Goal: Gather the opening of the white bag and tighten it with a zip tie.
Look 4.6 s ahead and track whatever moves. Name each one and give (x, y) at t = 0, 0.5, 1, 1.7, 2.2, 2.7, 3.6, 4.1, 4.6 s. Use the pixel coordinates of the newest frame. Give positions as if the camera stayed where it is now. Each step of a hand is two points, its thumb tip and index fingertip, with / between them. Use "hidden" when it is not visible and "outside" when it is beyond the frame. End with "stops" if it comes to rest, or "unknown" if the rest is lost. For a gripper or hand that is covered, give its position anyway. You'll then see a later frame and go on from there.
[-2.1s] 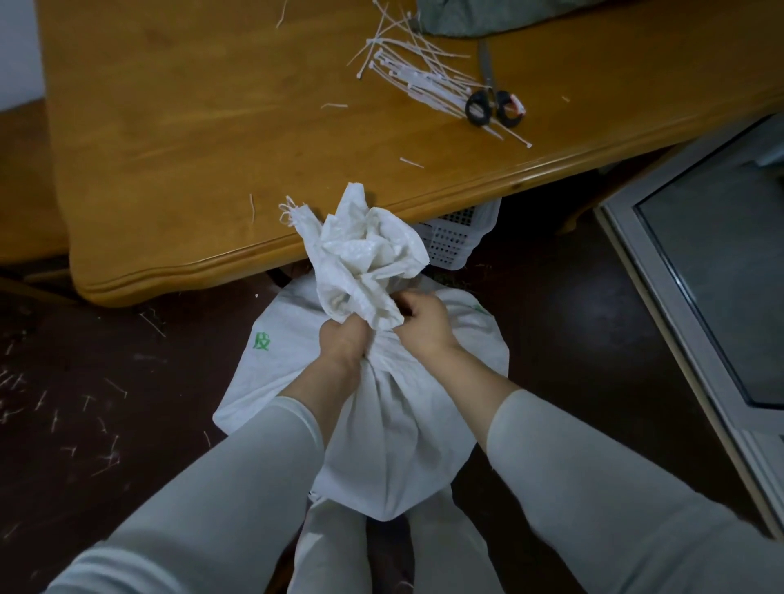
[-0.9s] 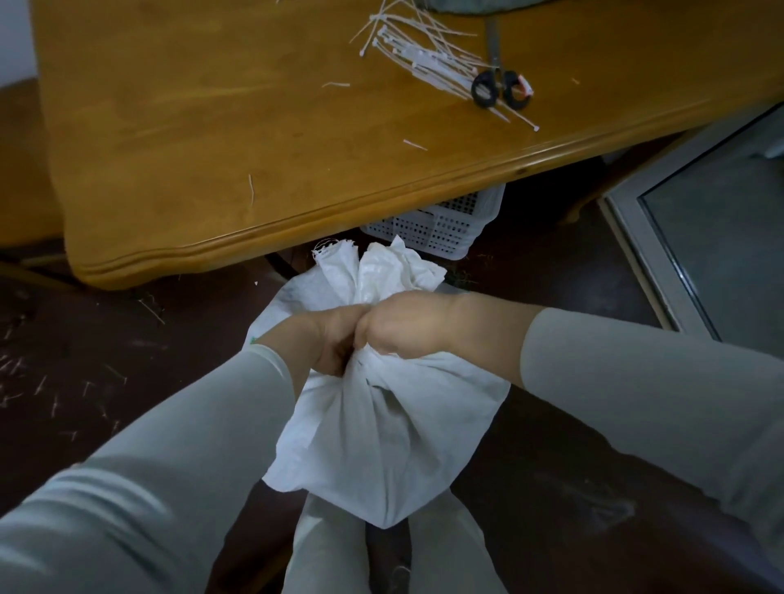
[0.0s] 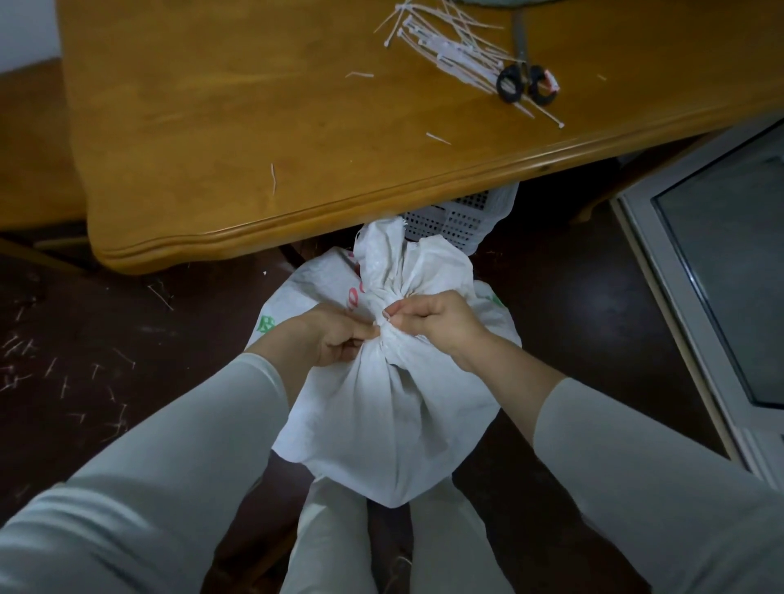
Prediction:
white woven bag: (387, 367) (388, 374) (385, 378) (376, 352) (374, 337) (373, 332) (375, 334) stops
white zip tie: (381, 323) (377, 329) (359, 342) (373, 307) (374, 288) (374, 278) (371, 283) stops
left hand: (383, 336)/(381, 328) (369, 351)/(378, 338) (355, 359)/(357, 355) (361, 308)/(364, 319) (366, 294)/(369, 288) (369, 283)/(368, 280) (368, 283)/(368, 287) stops
right hand: (395, 324)/(388, 316) (384, 323)/(394, 336) (374, 339)/(368, 348) (387, 304)/(382, 317) (388, 282)/(384, 286) (388, 274)/(385, 279) (372, 278)/(375, 280) stops

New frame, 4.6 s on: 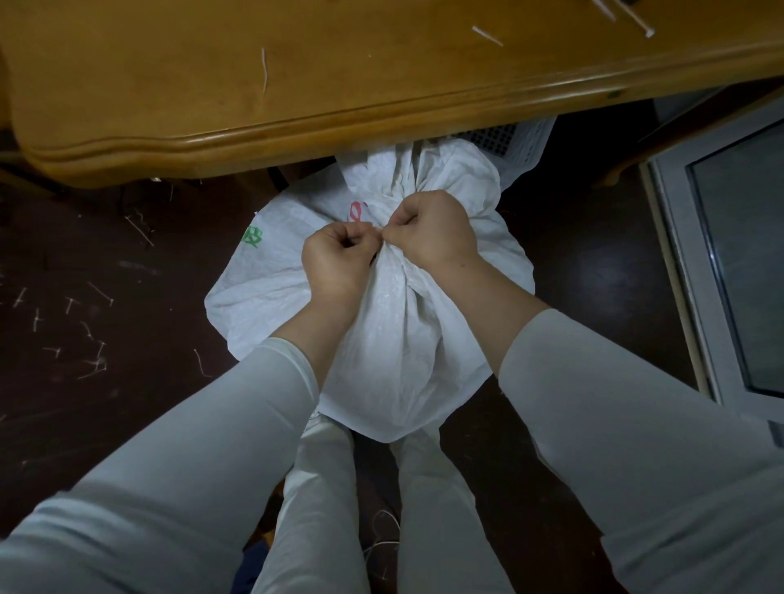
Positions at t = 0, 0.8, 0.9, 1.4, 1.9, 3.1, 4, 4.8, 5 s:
white woven bag: (377, 294) (380, 294) (380, 294) (380, 289) (380, 287) (401, 285) (405, 286) (408, 291) (405, 286)
white zip tie: (380, 231) (382, 233) (382, 234) (386, 232) (384, 229) (428, 230) (424, 239) (429, 249) (422, 240)
left hand: (376, 232)/(379, 237) (384, 234)/(381, 238) (383, 237)/(383, 240) (384, 236)/(388, 239) (381, 227)/(384, 231) (426, 228)/(424, 252) (411, 242)/(425, 243) (424, 259)/(420, 271) (413, 250)/(406, 260)
right hand: (384, 225)/(388, 228) (388, 228)/(387, 238) (385, 231)/(387, 240) (400, 230)/(390, 208) (388, 235)/(381, 217) (438, 237)/(433, 239) (425, 245)/(426, 239) (428, 256)/(419, 250) (418, 249)/(411, 239)

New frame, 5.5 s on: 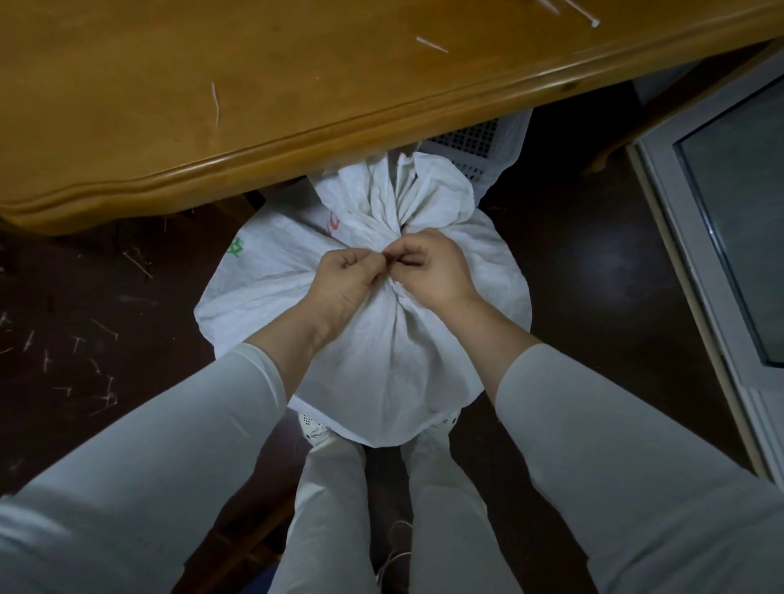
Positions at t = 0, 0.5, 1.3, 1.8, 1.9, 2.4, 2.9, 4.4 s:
white woven bag: (374, 300) (373, 293) (372, 303) (371, 308) (372, 308) (368, 301) (372, 289) (388, 287)
white zip tie: (386, 255) (383, 246) (387, 256) (388, 260) (386, 260) (387, 247) (385, 233) (415, 241)
left hand: (383, 263)/(380, 279) (381, 257)/(385, 271) (385, 263)/(375, 280) (380, 260)/(376, 286) (378, 260)/(379, 288) (378, 244)/(377, 274) (381, 233)/(356, 213) (419, 232)/(422, 238)
right hand: (388, 269)/(380, 258) (385, 253)/(377, 248) (382, 269)/(379, 266) (389, 269)/(380, 269) (387, 268)/(378, 264) (384, 259)/(382, 253) (387, 233)/(382, 237) (418, 248)/(424, 267)

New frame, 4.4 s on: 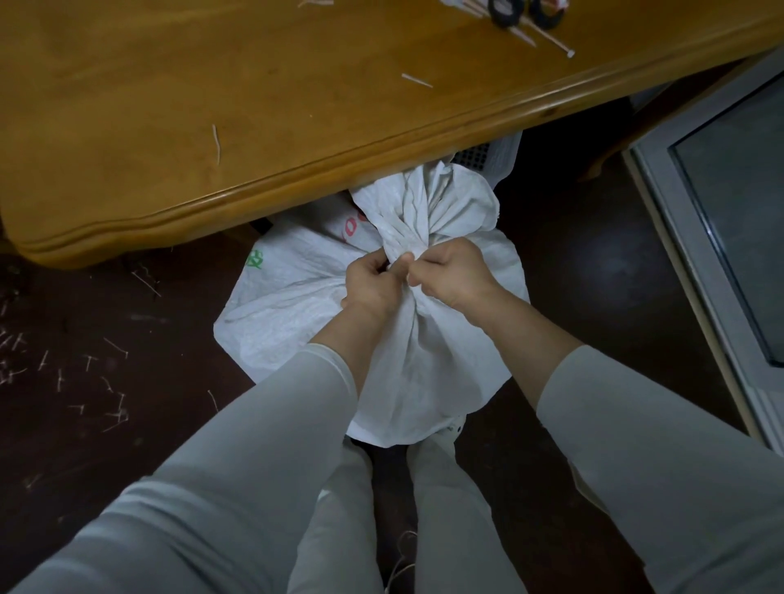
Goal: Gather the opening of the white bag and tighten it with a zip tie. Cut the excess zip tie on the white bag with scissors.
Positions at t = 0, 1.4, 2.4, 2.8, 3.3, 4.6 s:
white woven bag: (385, 306) (388, 300) (405, 289) (407, 305) (386, 336) (377, 403)
black-handled scissors: (526, 9) (526, 9) outside outside (508, 241) (415, 324)
white zip tie: (409, 261) (429, 234) (402, 235) (398, 253) (393, 300) (393, 376)
left hand: (412, 252)/(416, 258) (419, 253)/(394, 227) (400, 268)/(383, 246) (394, 283)/(379, 254) (385, 338)/(374, 318) (382, 378)/(383, 367)
right hand: (412, 268)/(418, 286) (469, 225)/(466, 241) (524, 10)/(534, 18) (568, 45)/(565, 20) (504, 280)/(489, 277) (399, 356)/(418, 356)

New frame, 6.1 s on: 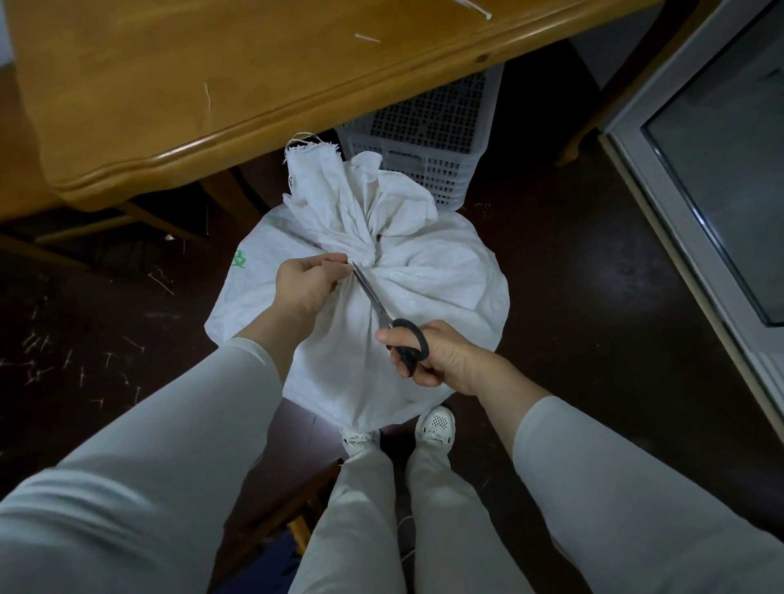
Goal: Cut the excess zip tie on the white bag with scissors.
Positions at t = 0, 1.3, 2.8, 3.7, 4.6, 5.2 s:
white woven bag: (361, 294) (355, 290) (367, 257) (363, 258) stops
black-handled scissors: (388, 321) (383, 307) (431, 75) (388, 36) (383, 39) (383, 39)
white zip tie: (356, 266) (345, 257) (366, 182) (354, 184) (357, 190) (346, 203)
short white zip tie tail: hidden hidden hidden hidden (386, 224) (414, 228)
left hand: (350, 272)/(347, 262) (349, 262)/(342, 269) (365, 206)/(368, 217) (360, 208)/(363, 218) (360, 219)/(366, 225) (379, 237)/(357, 218)
right hand: (374, 336)/(393, 362) (384, 332)/(387, 341) (419, 98)/(449, 108) (393, 50)/(408, 53) (373, 225)/(372, 212) (428, 231)/(433, 251)

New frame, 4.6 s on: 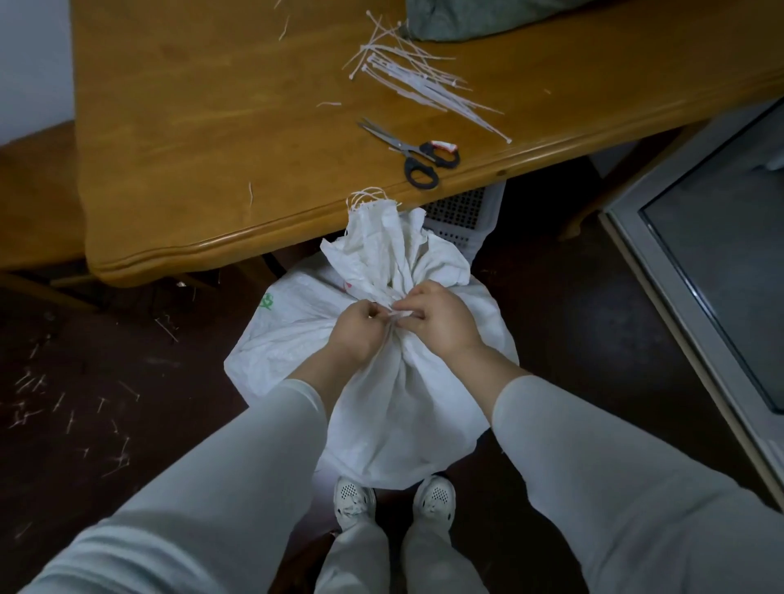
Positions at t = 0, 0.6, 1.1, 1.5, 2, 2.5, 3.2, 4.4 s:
white woven bag: (377, 349) (377, 345) (377, 342) (376, 359) (371, 352) (369, 355) (367, 357) (320, 368)
white zip tie: (392, 314) (381, 325) (381, 325) (381, 325) (381, 325) (381, 325) (352, 333) (269, 326)
short white zip tie tail: (405, 314) (432, 319) (439, 317) (445, 247) (380, 178) stops
left hand: (382, 312)/(388, 320) (399, 330)/(377, 306) (382, 352)/(373, 315) (378, 375)/(358, 343) (378, 367)/(360, 334) (310, 354)/(304, 334) (314, 362)/(232, 362) (199, 405)/(191, 409)
right hand: (394, 318)/(393, 303) (446, 324)/(449, 343) (456, 326)/(452, 324) (450, 262)/(453, 252) (442, 233)/(427, 210) (446, 353)/(498, 337) (449, 383)/(474, 382) (393, 360)/(394, 367)

